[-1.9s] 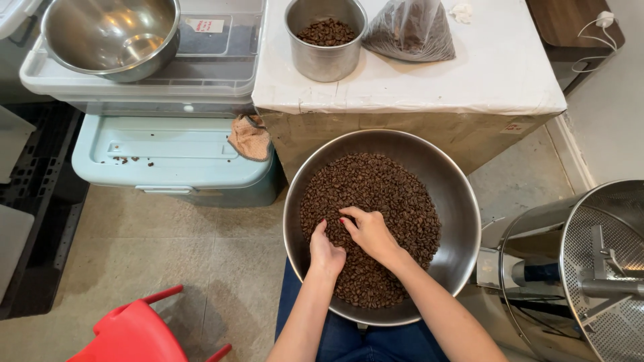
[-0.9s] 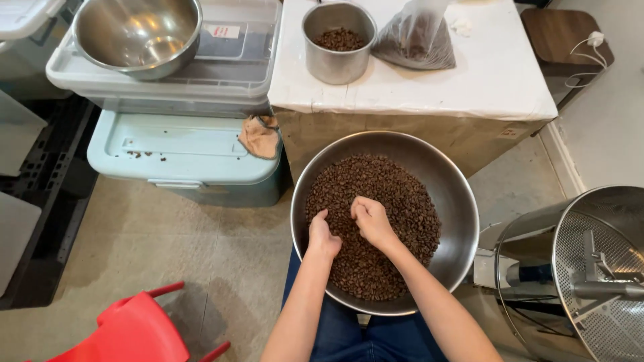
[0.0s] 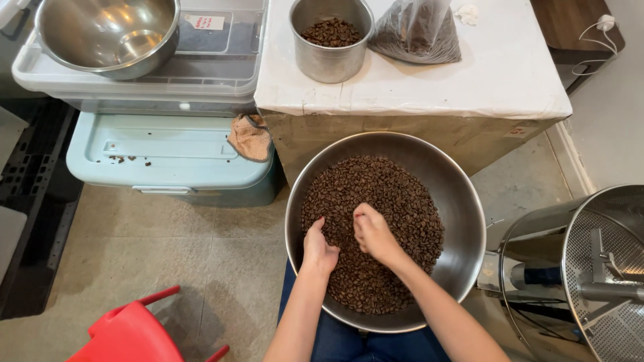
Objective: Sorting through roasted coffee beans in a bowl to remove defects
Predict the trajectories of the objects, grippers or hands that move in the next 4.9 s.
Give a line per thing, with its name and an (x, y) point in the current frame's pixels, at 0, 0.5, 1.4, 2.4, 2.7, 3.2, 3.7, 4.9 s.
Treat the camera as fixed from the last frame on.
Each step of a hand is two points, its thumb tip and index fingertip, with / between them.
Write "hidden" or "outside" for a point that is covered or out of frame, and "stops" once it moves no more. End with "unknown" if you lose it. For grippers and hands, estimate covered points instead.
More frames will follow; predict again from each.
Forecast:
left hand: (329, 204)/(322, 216) (329, 206)/(320, 220) (331, 207)/(321, 221) (333, 216)/(338, 209) (343, 218)/(344, 206) (346, 224)/(344, 207) (345, 221)/(321, 203) (329, 212)/(338, 209)
right hand: (359, 216)/(350, 218) (392, 196)/(384, 192) (384, 190)/(378, 182) (402, 192)/(397, 193) (381, 152)/(381, 169) (327, 38)/(315, 20) (435, 209)/(445, 190) (424, 209)/(434, 196)

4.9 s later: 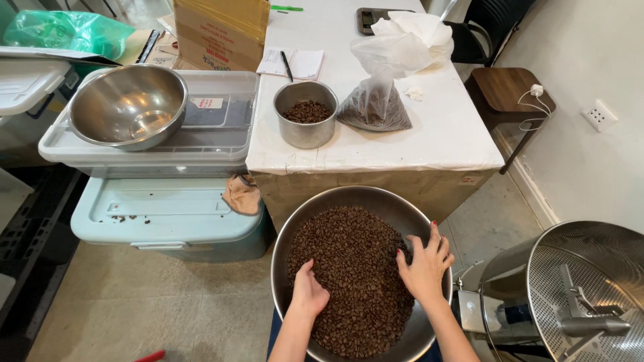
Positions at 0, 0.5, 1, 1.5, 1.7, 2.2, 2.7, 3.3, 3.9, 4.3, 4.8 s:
right hand: (402, 256)/(410, 244) (354, 257)/(360, 240) (368, 266)/(365, 258) (399, 256)/(401, 252) (399, 257)/(400, 254) (400, 253)/(398, 254) (399, 252)/(398, 247) (351, 295)/(345, 289) (354, 238)/(351, 232) (354, 238)/(352, 237) (339, 182)/(338, 182)

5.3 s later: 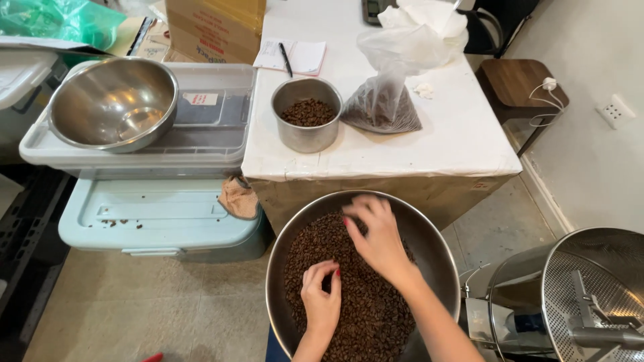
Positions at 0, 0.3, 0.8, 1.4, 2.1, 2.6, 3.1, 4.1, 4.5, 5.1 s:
left hand: (334, 271)/(336, 263) (338, 276)/(337, 275) (328, 273)/(306, 262) (330, 272)/(320, 272) (312, 262)/(324, 257) (315, 267)/(322, 265) (314, 262)/(323, 264) (316, 270)/(330, 263) stops
right hand: (348, 220)/(346, 211) (402, 272)/(403, 269) (409, 279)/(412, 275) (399, 286)/(402, 274) (339, 286)/(335, 257) (385, 254)/(380, 249) (350, 247)/(343, 240) (336, 238)/(330, 229) (332, 241)/(330, 238) (327, 285)/(323, 269)

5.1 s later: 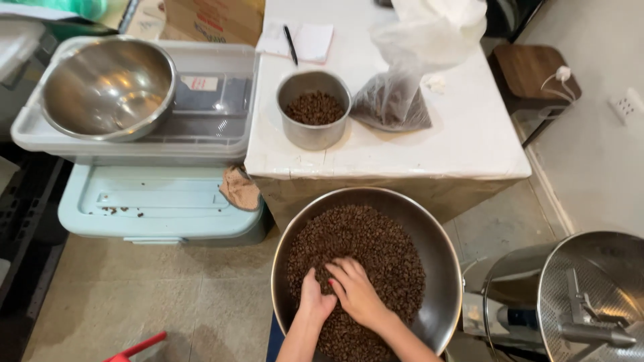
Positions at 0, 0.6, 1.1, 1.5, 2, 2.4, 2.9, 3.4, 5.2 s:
large steel bowl of roasted coffee beans: (367, 282) (367, 282) (367, 282) (367, 282) (367, 282) (367, 282) (367, 282) (367, 282) (355, 250)
left hand: (317, 265)/(329, 257) (326, 265)/(337, 257) (329, 250)/(319, 259) (326, 243)/(318, 251) (320, 245)/(316, 255) (318, 246)/(315, 256) (314, 258)/(324, 250) (318, 256)/(320, 248) unknown
right hand: (330, 279)/(325, 263) (362, 281)/(349, 266) (368, 284)/(376, 257) (364, 262)/(355, 249) (359, 227)/(357, 222) (372, 223)/(366, 231) (376, 241)/(368, 237) (375, 249)/(364, 242) (438, 251)/(441, 246)

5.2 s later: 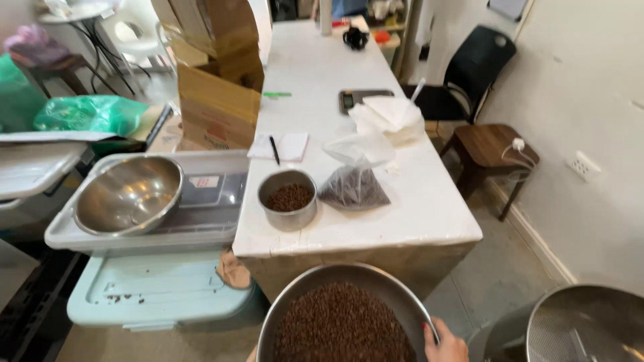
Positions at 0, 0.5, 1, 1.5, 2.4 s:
large steel bowl of roasted coffee beans: (349, 332) (353, 358) (362, 357) stops
right hand: (426, 326)/(429, 321) (434, 336)/(432, 329) outside/(390, 341) (357, 356)/(350, 326) outside/(350, 341)

